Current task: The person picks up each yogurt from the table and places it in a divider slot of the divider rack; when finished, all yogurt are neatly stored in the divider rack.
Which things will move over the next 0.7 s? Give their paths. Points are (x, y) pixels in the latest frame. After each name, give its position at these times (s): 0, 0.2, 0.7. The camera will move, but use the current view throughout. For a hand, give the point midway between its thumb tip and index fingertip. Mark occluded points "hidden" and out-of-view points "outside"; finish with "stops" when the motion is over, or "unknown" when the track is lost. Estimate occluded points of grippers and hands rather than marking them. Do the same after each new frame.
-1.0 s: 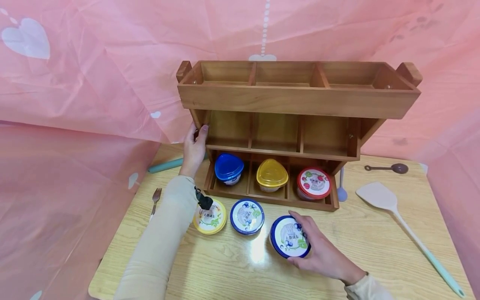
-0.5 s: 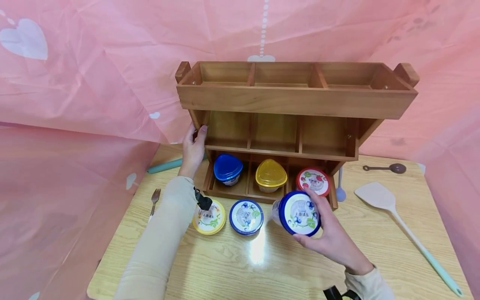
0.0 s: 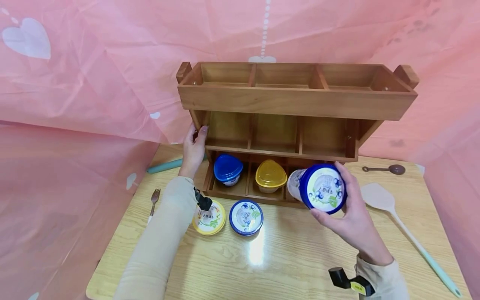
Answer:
blueberry yogurt cup with round blue lid: (321, 188) (331, 176) (346, 153)
right hand: (332, 188) (342, 175) (357, 150)

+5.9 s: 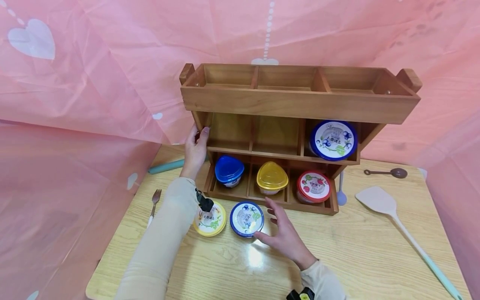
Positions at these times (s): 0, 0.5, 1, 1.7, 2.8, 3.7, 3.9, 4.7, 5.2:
blueberry yogurt cup with round blue lid: (247, 219) (247, 219) (247, 219) (247, 218) (247, 219) (254, 218) (256, 216) (269, 189) (279, 167)
right hand: (267, 216) (263, 216) (258, 216) (255, 218) (256, 218) (264, 217) (265, 215) (280, 189) (291, 168)

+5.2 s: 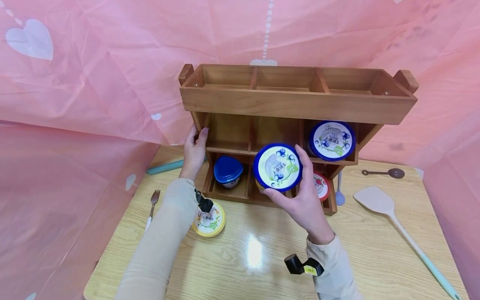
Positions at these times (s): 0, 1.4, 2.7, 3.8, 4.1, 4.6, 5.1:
blueberry yogurt cup with round blue lid: (278, 167) (281, 135) (276, 134) stops
right hand: (290, 168) (292, 133) (287, 131) (296, 143) (294, 156) (275, 183) (259, 200)

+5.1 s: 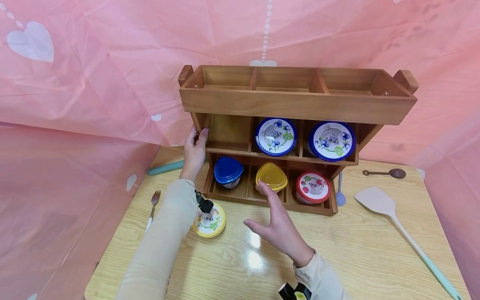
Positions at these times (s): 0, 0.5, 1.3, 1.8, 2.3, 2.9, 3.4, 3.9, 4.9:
right hand: (259, 201) (252, 207) (241, 210) (235, 213) (228, 214) (222, 214) stops

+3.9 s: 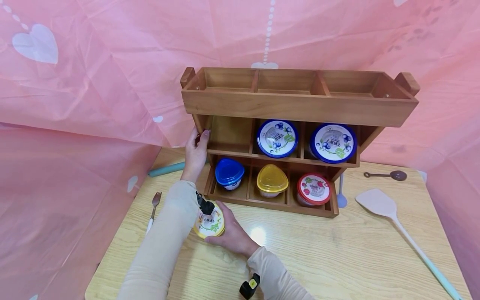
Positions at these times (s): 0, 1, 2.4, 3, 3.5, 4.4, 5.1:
yogurt cup with round yellow lid: (209, 220) (212, 219) (236, 208) (237, 196) (232, 182) (226, 156) (222, 140)
right hand: (218, 218) (221, 219) (247, 206) (248, 194) (243, 180) (238, 156) (233, 138)

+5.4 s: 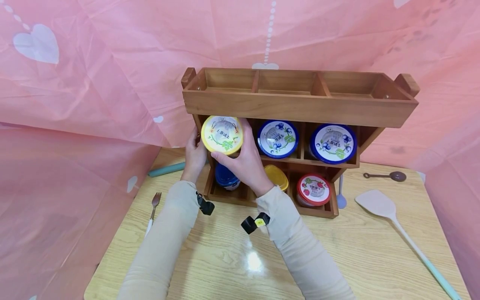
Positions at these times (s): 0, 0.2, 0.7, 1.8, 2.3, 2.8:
left hand: (211, 125) (211, 125) (210, 125) (211, 126) (210, 127) (205, 148)
right hand: (232, 133) (232, 130) (231, 130) (232, 133) (238, 148) (253, 170)

